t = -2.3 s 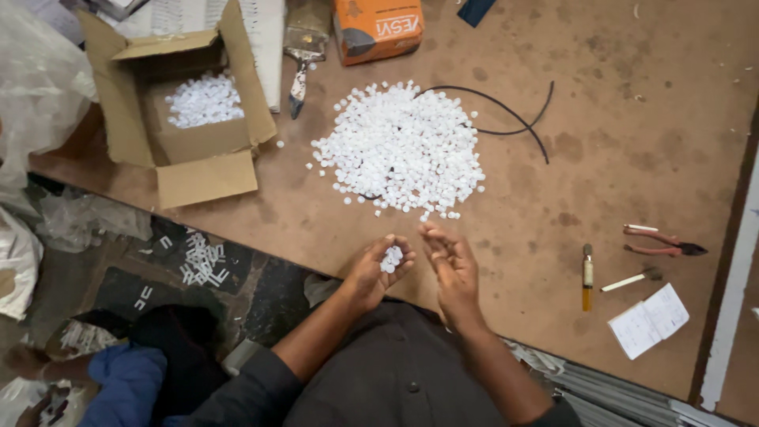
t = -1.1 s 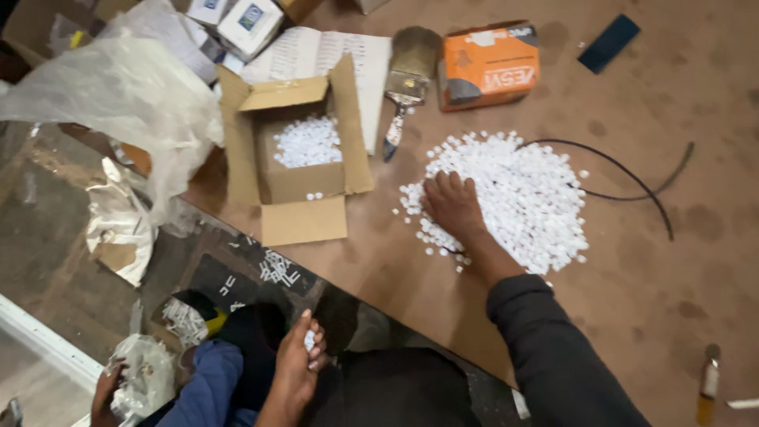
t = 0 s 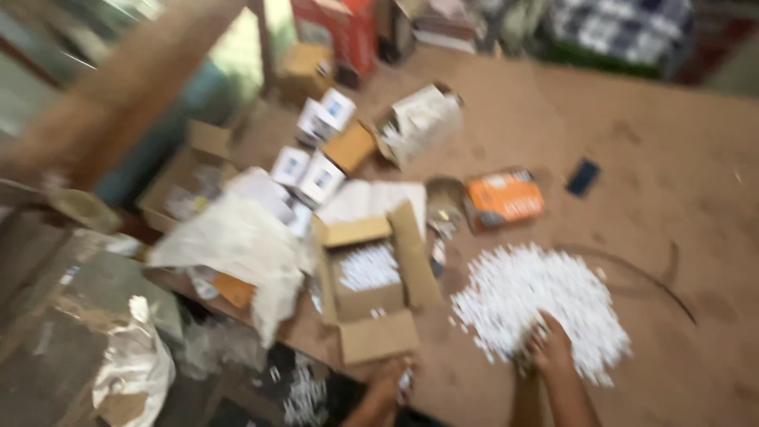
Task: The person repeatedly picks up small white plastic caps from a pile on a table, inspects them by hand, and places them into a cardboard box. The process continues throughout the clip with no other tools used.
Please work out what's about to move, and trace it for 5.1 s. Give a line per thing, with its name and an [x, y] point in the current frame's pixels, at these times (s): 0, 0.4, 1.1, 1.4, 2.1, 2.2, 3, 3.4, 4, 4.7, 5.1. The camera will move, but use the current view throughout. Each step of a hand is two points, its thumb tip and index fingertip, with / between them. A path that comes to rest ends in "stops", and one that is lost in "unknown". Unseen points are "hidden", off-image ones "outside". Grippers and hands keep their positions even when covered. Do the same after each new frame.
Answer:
handful of small white plastic caps: [537, 336] [528, 363] [510, 420] outside outside outside outside outside outside [547, 384] [518, 397]
left hand: [412, 347]/[418, 352] [378, 321]/[384, 325] [355, 256]/[361, 246] [373, 274]/[372, 263] outside outside outside outside outside [470, 327]/[492, 334] [466, 326]/[477, 326]
right hand: [542, 298]/[535, 297] [508, 293]/[501, 293] [509, 380]/[497, 384] [542, 389]/[530, 394] outside outside outside outside outside [562, 365]/[549, 393] [527, 367]/[515, 393]

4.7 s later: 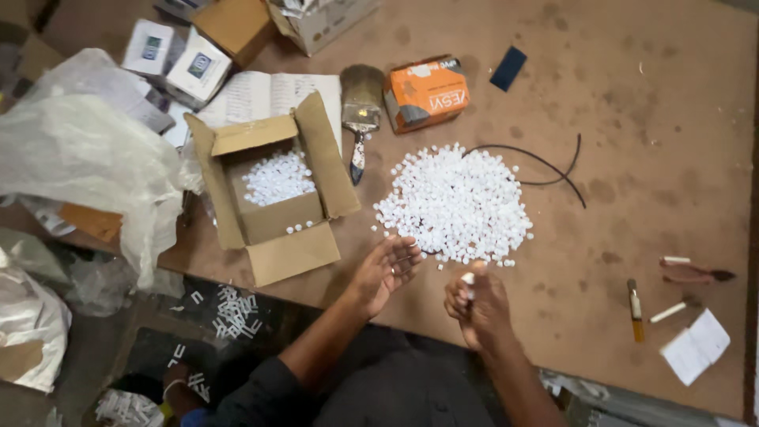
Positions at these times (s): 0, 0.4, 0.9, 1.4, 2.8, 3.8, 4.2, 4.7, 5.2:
handful of small white plastic caps: [467, 286] [438, 298] [444, 300] [456, 307] [548, 340] [520, 347] [570, 354] [566, 314] [579, 324]
left hand: [391, 238]/[414, 242] [387, 236]/[399, 234] [402, 219]/[412, 212] [412, 230]/[413, 240] [520, 313]/[539, 319] [509, 325]/[525, 326] [503, 315]/[507, 301] [520, 277]/[526, 271] [530, 287]/[536, 277]
right hand: [482, 266]/[468, 294] [448, 269]/[435, 295] [455, 275]/[442, 285] [462, 284]/[451, 291] [558, 317]/[533, 315] [544, 342]/[532, 331] [559, 327]/[554, 316] [578, 303]/[558, 306] [590, 310]/[570, 308]

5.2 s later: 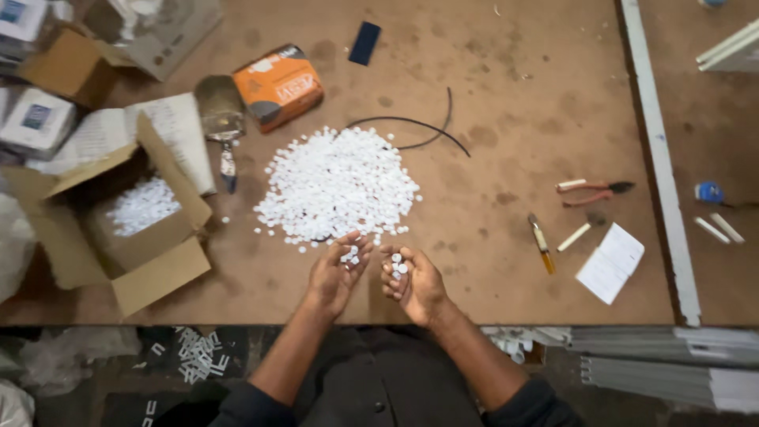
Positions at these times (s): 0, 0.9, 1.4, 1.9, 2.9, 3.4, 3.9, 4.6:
handful of small white plastic caps: [397, 266] [364, 266] [366, 262] [357, 268] [354, 270] [280, 258] [236, 248] [214, 241]
left hand: [347, 242]/[358, 231] [353, 245]/[369, 246] [358, 243]/[373, 242] [347, 250]/[363, 251] [336, 248]/[360, 250] [269, 236]/[284, 237] [231, 227]/[246, 230] [215, 220]/[224, 226]
right hand: [404, 249]/[386, 252] [423, 261]/[419, 260] [392, 250]/[381, 262] [401, 263]/[398, 260] [368, 272]/[365, 254] [320, 265]/[322, 254] [302, 234]/[302, 225] [261, 199]/[264, 178]

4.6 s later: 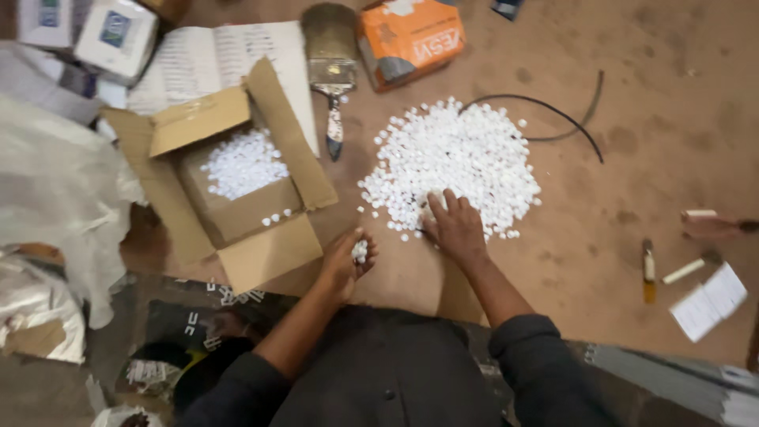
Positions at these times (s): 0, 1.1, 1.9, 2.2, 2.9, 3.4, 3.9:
handful of small white plastic caps: [359, 251] [388, 257] [397, 281] [381, 277] [381, 266] [395, 269] [389, 271]
handful of small white plastic caps: [441, 204] [491, 252] [438, 301] [437, 308] [429, 297] [424, 297] [402, 278]
left hand: [361, 227]/[369, 234] [387, 235]/[403, 236] [400, 265]/[416, 262] [383, 253]/[401, 258] [387, 240]/[402, 247] [400, 242]/[414, 252] [392, 245]/[410, 255]
right hand: [419, 214]/[426, 190] [501, 229]/[489, 226] [451, 272]/[430, 275] [447, 282]/[432, 278] [438, 278]/[428, 273] [427, 276]/[416, 274] [402, 280]/[397, 267]

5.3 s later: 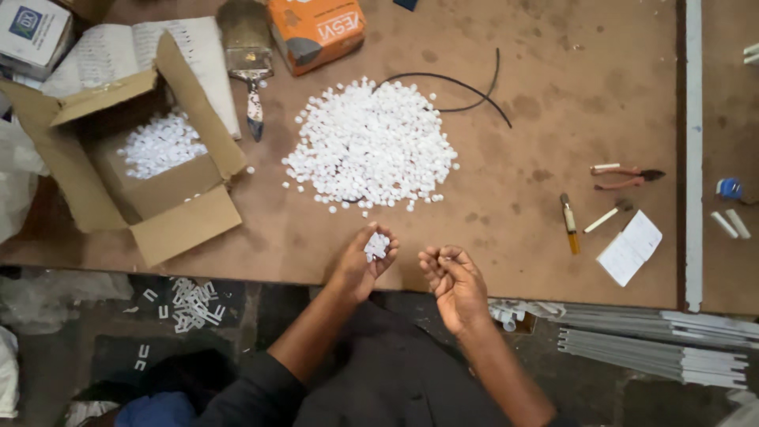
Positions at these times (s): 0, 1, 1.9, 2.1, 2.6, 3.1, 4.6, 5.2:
handful of small white plastic caps: [377, 246] [369, 284] [105, 140] hidden hidden hidden hidden hidden
handful of small white plastic caps: hidden hidden hidden hidden hidden [396, 126] [385, 234] [385, 221]
left hand: [373, 222]/[386, 230] [362, 255]/[371, 269] [71, 98]/[90, 88] [71, 94]/[91, 98] [103, 154]/[120, 152] [241, 272]/[251, 264] [354, 213]/[373, 221] [297, 194]/[297, 189]
right hand: [444, 257]/[445, 251] [427, 306]/[421, 299] [339, 281]/[342, 278] [324, 268]/[328, 264] [341, 179]/[349, 168] [374, 129]/[381, 121] [396, 213]/[383, 217] [397, 195]/[384, 202]

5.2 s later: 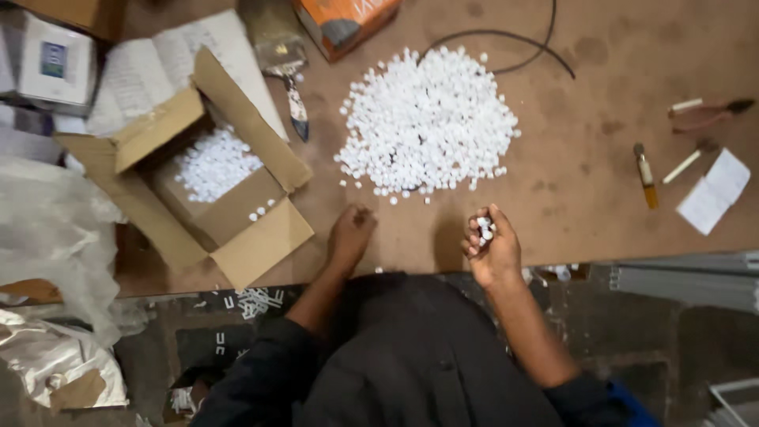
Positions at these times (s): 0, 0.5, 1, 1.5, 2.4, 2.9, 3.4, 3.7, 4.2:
handful of small white plastic caps: [484, 229] [463, 264] [449, 259] [419, 246] [415, 264] [361, 230] [372, 241] [385, 240] [463, 233]
left hand: [382, 210]/[379, 203] [377, 271]/[381, 260] [340, 189]/[360, 188] [354, 196]/[377, 200] [369, 200]/[391, 208] [356, 202]/[376, 206] [365, 213]/[387, 218] [378, 213]/[400, 218] [458, 210]/[472, 210]
right hand: [493, 200]/[481, 209] [475, 241]/[462, 248] [457, 238]/[444, 241] [426, 227]/[408, 229] [417, 238]/[408, 232] [425, 248]/[421, 245] [416, 232]/[402, 237] [409, 247]/[409, 234] [549, 238]/[550, 228]

